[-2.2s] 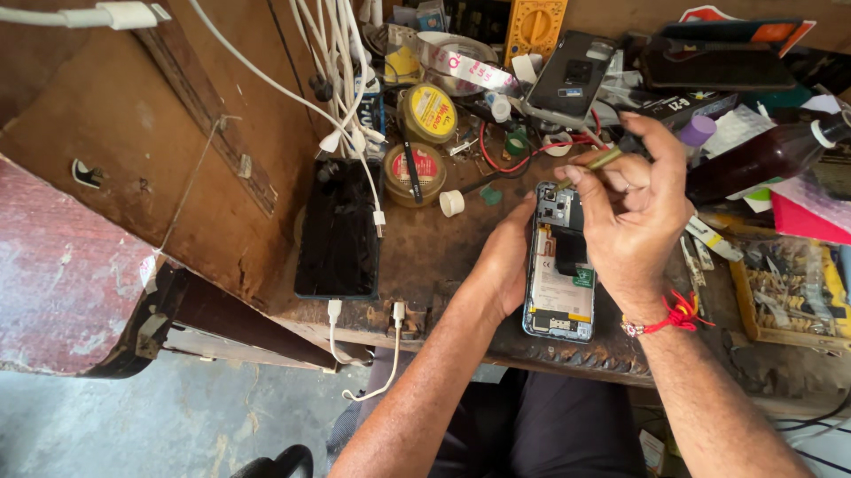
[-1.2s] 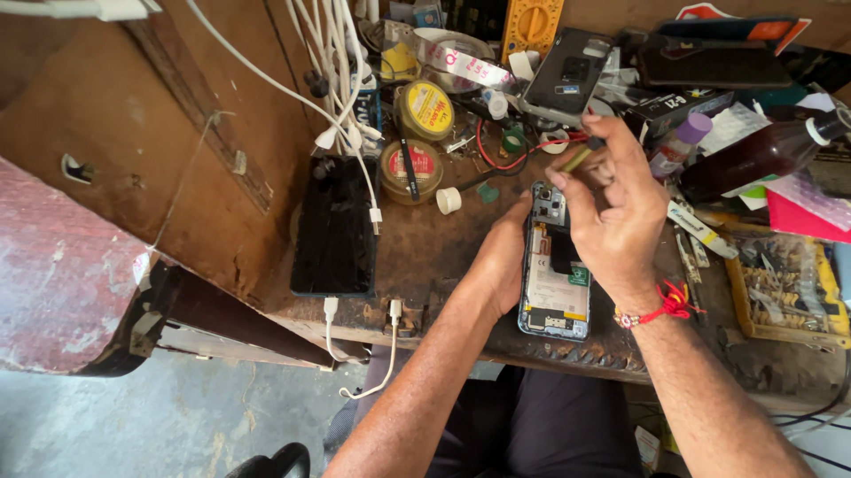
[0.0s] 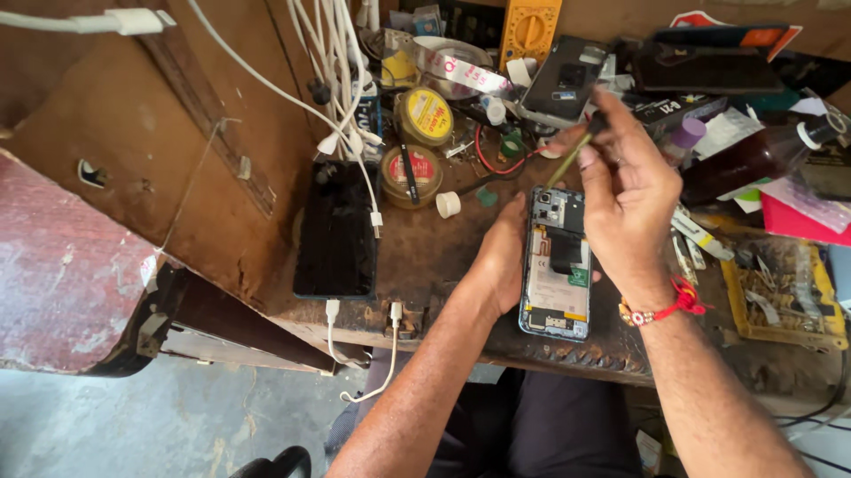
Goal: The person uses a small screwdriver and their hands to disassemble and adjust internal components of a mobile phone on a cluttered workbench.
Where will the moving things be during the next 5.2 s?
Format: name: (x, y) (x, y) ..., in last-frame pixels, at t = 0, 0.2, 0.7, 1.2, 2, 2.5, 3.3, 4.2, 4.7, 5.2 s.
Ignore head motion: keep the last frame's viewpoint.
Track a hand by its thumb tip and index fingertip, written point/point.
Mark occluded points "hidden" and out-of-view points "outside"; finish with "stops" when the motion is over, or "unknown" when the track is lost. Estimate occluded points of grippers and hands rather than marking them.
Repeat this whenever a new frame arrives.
small green screwdriver with black cap: (573, 155) (572, 162) (572, 157) (601, 148) (557, 188) (541, 184) (584, 170) (631, 228) stops
right hand: (579, 159)/(596, 105) (568, 140)/(586, 101) (581, 150)/(596, 97) (611, 145)/(644, 90) (545, 201)/(540, 177) (546, 200)/(546, 179) (565, 188)/(574, 188) (617, 238)/(622, 231) stops

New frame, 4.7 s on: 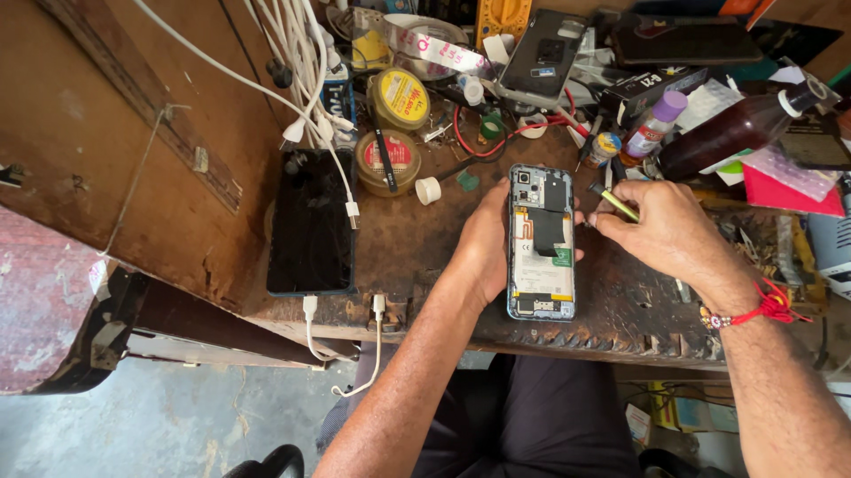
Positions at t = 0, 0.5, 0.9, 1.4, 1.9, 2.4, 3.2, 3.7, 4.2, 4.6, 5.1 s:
opened smartphone with exposed internals: (541, 243) (541, 243) (539, 243) (540, 244) (536, 235) stops
small green screwdriver with black cap: (618, 203) (620, 205) (619, 204) (626, 176) (675, 135) (664, 110) (643, 110) (634, 134) (626, 115) (615, 111) (598, 128)
left hand: (507, 178)/(564, 189) (507, 179)/(563, 189) (504, 179)/(561, 188) (494, 167)/(567, 182) (491, 161)/(548, 145) (490, 155)/(547, 138) (486, 155)/(542, 135) (485, 153)/(541, 135) (484, 155)/(537, 135) (484, 158)/(540, 142) (488, 160)/(543, 143)
right hand: (598, 218)/(613, 211) (597, 219)/(606, 210) (601, 213)/(605, 218) (619, 198)/(606, 185) (664, 135)/(679, 102) (647, 110)/(724, 59) (624, 116)/(696, 59) (618, 138)/(687, 79) (610, 116)/(681, 66) (592, 114)/(659, 57) (583, 132)/(645, 72)

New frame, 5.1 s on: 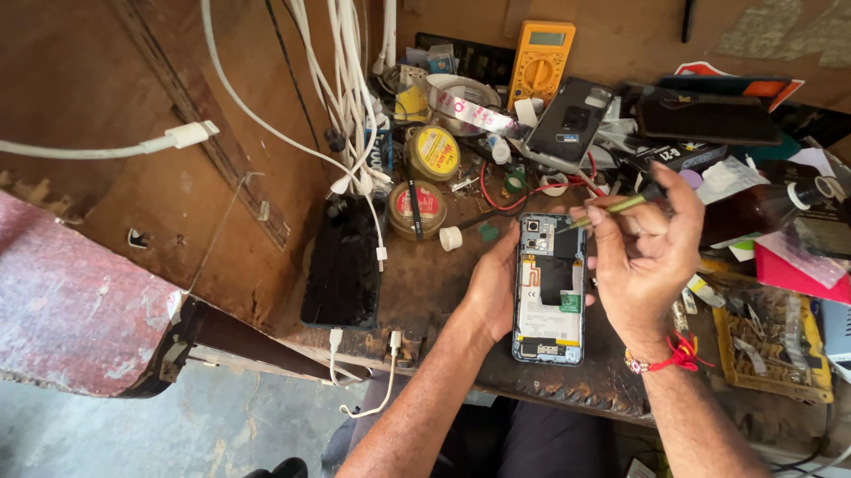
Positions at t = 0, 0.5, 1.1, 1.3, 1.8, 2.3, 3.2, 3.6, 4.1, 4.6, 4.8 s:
opened smartphone with exposed internals: (551, 288) (550, 289) (546, 289) (548, 289) (549, 288) (551, 278) (564, 238) (554, 227) (551, 217) stops
small green screwdriver with black cap: (613, 210) (609, 223) (588, 229) (580, 231) (630, 214) (654, 220) (621, 253) (656, 250) (612, 249) (601, 251) (601, 253)
left hand: (512, 220)/(564, 210) (512, 221)/(561, 208) (510, 224)/(552, 213) (512, 225)/(555, 214) (510, 222)/(559, 209) (506, 209)/(573, 211) (529, 204)/(589, 211) (520, 202)/(569, 191) (516, 193)/(572, 192) stops
right hand: (600, 211)/(658, 168) (596, 224)/(653, 183) (571, 233)/(614, 193) (557, 234)/(591, 201) (630, 205)/(677, 171) (650, 216)/(649, 213) (605, 254)/(603, 270) (645, 246)/(641, 235) (597, 248)/(663, 214) (585, 254)/(640, 221) (587, 253)/(642, 222)

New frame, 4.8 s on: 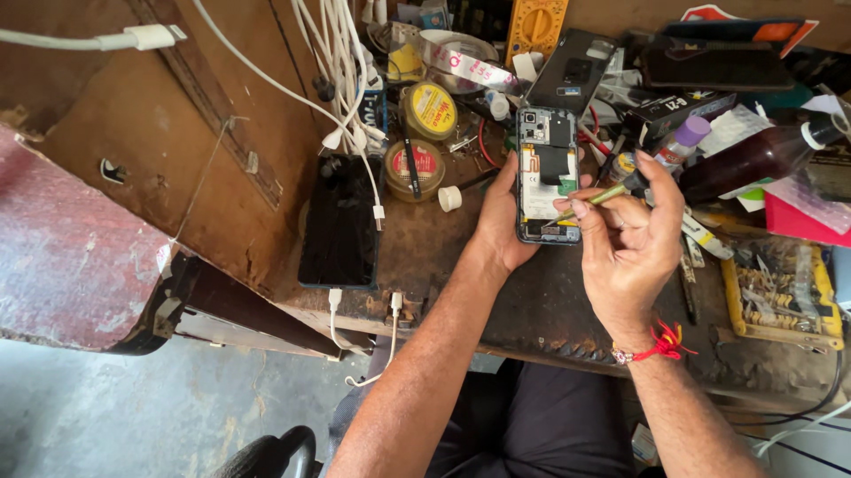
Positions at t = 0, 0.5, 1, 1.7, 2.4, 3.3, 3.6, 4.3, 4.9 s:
opened smartphone with exposed internals: (548, 175) (547, 175) (564, 169) (557, 175) (557, 175) (565, 177) stops
left hand: (511, 151)/(569, 148) (511, 150)/(573, 151) (537, 145)/(591, 144) (526, 151)/(580, 150) (527, 149)/(579, 147) (535, 150)/(581, 157) (534, 155)/(583, 155) (534, 157)/(582, 161) (532, 155)/(576, 158)
right hand: (583, 201)/(640, 162) (578, 206)/(634, 168) (587, 192)/(636, 151) (592, 204)/(654, 162) (570, 207)/(615, 166) (593, 203)/(616, 162) (598, 186)/(620, 148) (596, 180)/(620, 143) (593, 184)/(625, 137)

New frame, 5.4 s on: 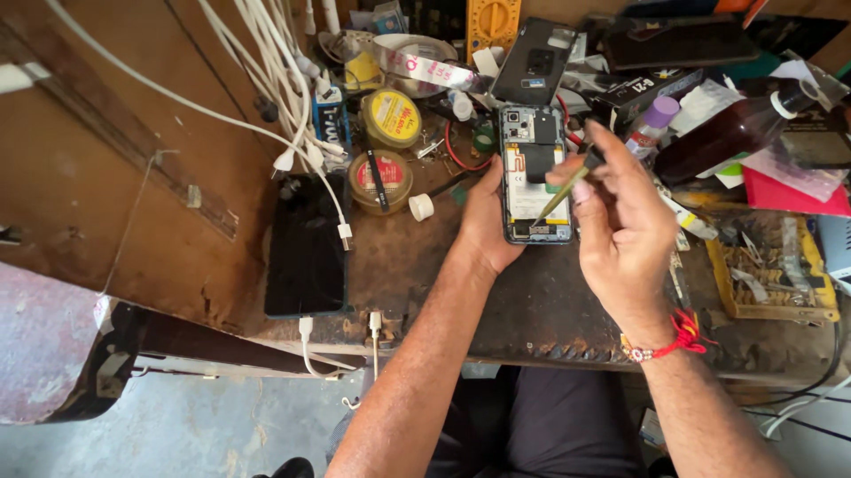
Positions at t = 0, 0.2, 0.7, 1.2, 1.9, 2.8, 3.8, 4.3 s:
small green screwdriver with black cap: (566, 189) (561, 189) (585, 188) (558, 198) (536, 197) (531, 190) stops
left hand: (498, 153)/(547, 149) (497, 152)/(551, 146) (496, 152)/(553, 146) (500, 149)/(556, 142) (498, 155)/(539, 156) (499, 151)/(529, 153) (508, 157)/(544, 154) (505, 161)/(535, 154)
right hand: (575, 192)/(595, 135) (557, 189)/(580, 136) (581, 190)/(628, 140) (548, 202)/(590, 162) (526, 203)/(552, 160) (526, 201)/(550, 135) (539, 188)/(556, 136) (525, 189)/(543, 139)

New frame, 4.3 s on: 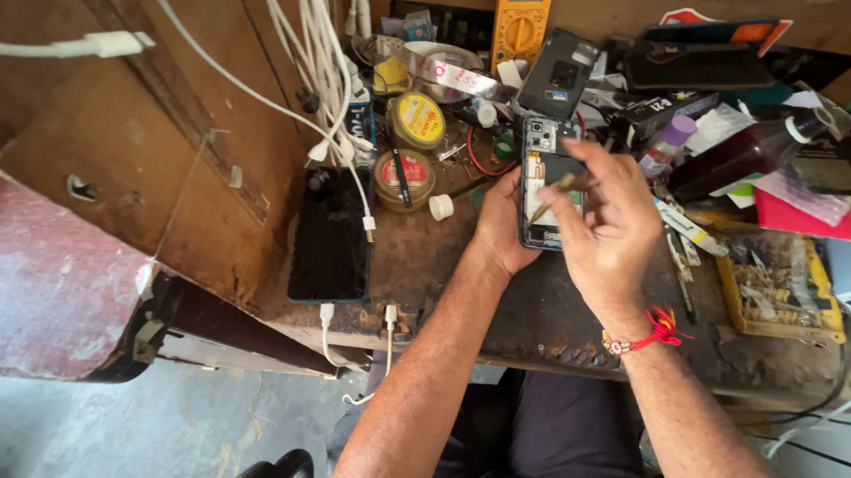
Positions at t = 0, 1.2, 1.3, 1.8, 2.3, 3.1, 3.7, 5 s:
small green screwdriver with black cap: (556, 194) (603, 204) (602, 204) (586, 206) (624, 197) (645, 208) (658, 205) (610, 203)
left hand: (526, 168)/(557, 162) (528, 163)/(576, 155) (528, 162)/(578, 154) (529, 161)/(576, 155) (522, 160)/(573, 155) (511, 151)/(569, 139) (506, 149)/(564, 134) (502, 148)/(560, 138)
right hand: (550, 193)/(571, 145) (598, 207)/(653, 164) (594, 208)/(648, 166) (579, 205)/(614, 161) (619, 201)/(683, 157) (630, 212)/(705, 176) (643, 208)/(720, 177) (591, 206)/(636, 173)

